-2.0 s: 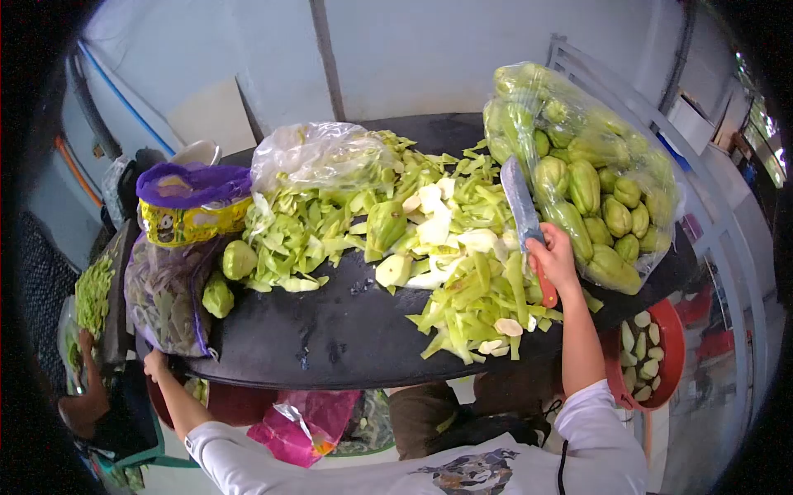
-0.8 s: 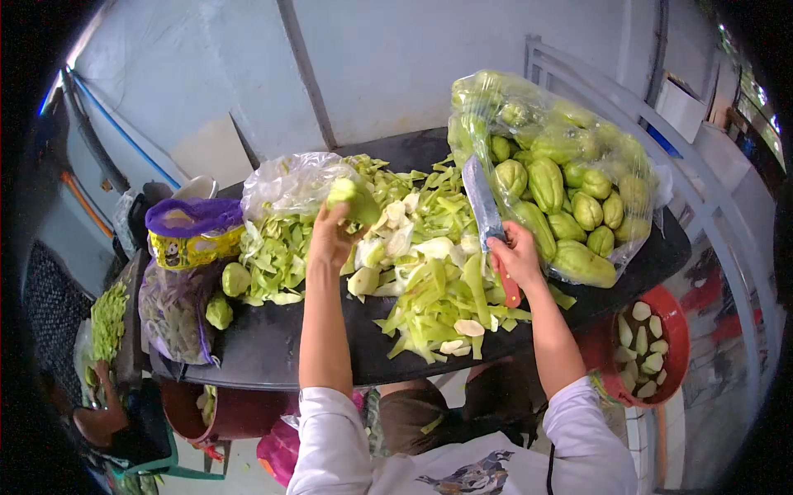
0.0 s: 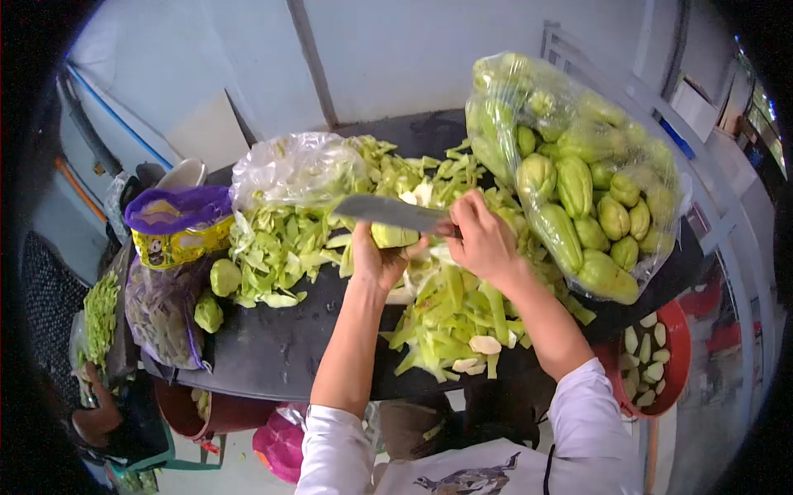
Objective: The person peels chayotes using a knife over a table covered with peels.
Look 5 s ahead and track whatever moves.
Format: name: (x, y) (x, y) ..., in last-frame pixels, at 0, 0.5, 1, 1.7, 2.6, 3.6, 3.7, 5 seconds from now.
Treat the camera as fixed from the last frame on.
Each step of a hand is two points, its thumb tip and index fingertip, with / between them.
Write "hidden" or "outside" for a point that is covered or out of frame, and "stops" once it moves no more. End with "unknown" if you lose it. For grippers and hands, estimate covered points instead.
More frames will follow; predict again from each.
large knife with red handle: (419, 219) (413, 247) (412, 245) (436, 213) (431, 220) (427, 220) (447, 204) (416, 254)
partly peeled green chayote: (393, 228) (406, 229) (399, 230) (394, 241) (398, 249) (405, 257) (407, 254) (404, 243)
left hand: (366, 204)/(396, 203) (380, 215)/(424, 225) (367, 217)/(398, 221) (363, 215)/(403, 213) (363, 220)/(408, 220) (377, 224)/(406, 214) (380, 226)/(409, 213) (366, 221)/(397, 209)
right hand: (449, 230)/(457, 216) (444, 245)/(451, 245) (443, 243)/(452, 244) (461, 225)/(458, 225) (468, 228)/(461, 229) (462, 232)/(462, 236) (477, 215)/(473, 216) (452, 248)/(457, 254)

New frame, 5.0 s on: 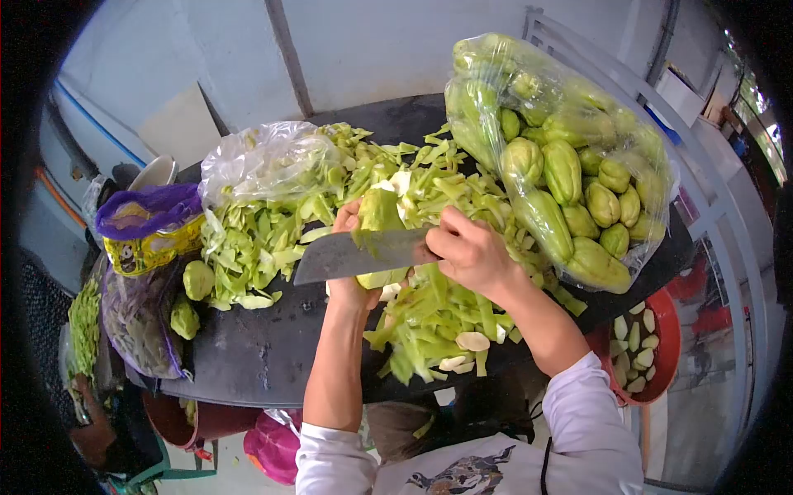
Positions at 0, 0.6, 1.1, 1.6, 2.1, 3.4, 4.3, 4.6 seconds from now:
large knife with red handle: (394, 249) (444, 179) (447, 193) (460, 200) (462, 185) (442, 189) (434, 193) (393, 238)
partly peeled green chayote: (380, 238) (362, 236) (376, 241) (367, 249) (358, 256) (365, 217) (353, 225) (360, 232)
left hand: (337, 215)/(372, 200) (326, 212)/(370, 200) (384, 233)/(361, 213) (370, 218)/(394, 168) (375, 263)/(337, 232) (329, 203)/(364, 192) (319, 205)/(358, 193) (321, 220)/(353, 213)
right hand: (434, 241)/(440, 248) (474, 195)/(467, 191) (470, 215)/(479, 203) (478, 222)/(484, 200) (482, 211)/(490, 197) (454, 217)/(467, 209) (452, 226)/(463, 217) (428, 244)/(439, 235)

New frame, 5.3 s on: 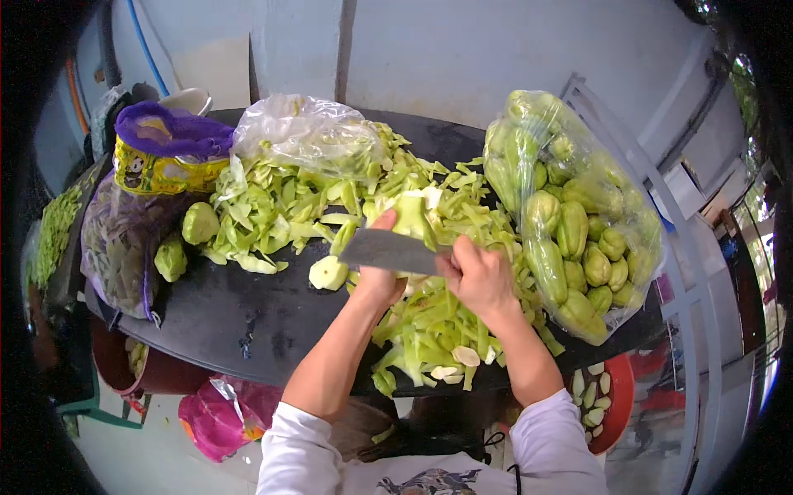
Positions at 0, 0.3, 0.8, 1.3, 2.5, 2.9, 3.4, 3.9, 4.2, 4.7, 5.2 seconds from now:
large knife with red handle: (419, 256) (432, 248) (442, 234) (407, 266) (441, 234) (444, 230) (450, 222) (479, 209) (411, 263) (416, 251) (417, 244)
partly peeled green chayote: (408, 230) (417, 243) (398, 240) (396, 240) (406, 247) (416, 247) (413, 242) (398, 231) (400, 236) (392, 230) (408, 245)
left hand: (385, 211)/(409, 218) (388, 214)/(416, 217) (374, 209)/(406, 209) (374, 217)/(407, 216) (376, 217)/(412, 216) (393, 217)/(426, 218) (392, 216)/(421, 217) (376, 210)/(406, 204) (379, 215)/(415, 210) (367, 215)/(393, 207) (378, 226)/(405, 213)
right hand: (440, 259)/(461, 258) (454, 252)/(470, 255) (463, 242)/(477, 243) (433, 258)/(449, 259) (460, 238)/(473, 241) (463, 237)/(473, 238) (466, 232)/(476, 232) (482, 234)/(486, 234) (439, 255)/(453, 258) (441, 250)/(458, 252) (449, 243)/(453, 244)

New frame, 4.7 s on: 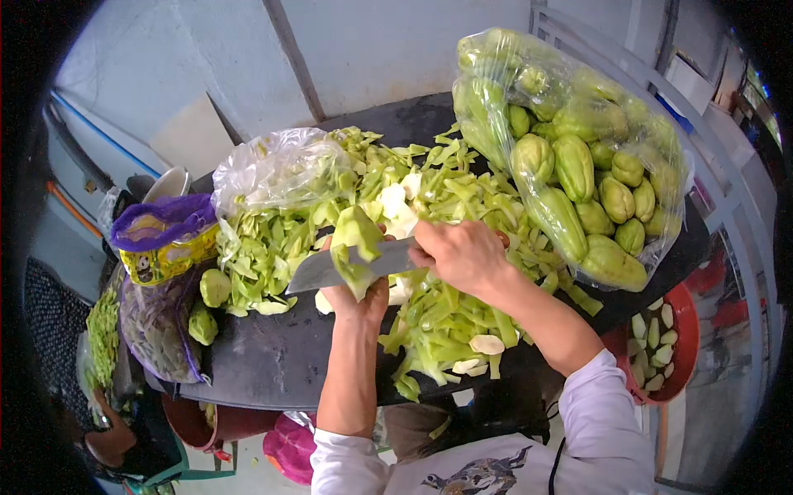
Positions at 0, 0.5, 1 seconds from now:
large knife with red handle: (389, 257) (388, 250) (425, 207)
partly peeled green chayote: (357, 245) (379, 254) (380, 253)
left hand: (325, 241)/(353, 222) (342, 247)/(365, 223) (351, 237)/(385, 219)
right hand: (416, 247)/(434, 244) (423, 237)/(428, 236) (452, 214)/(458, 212)

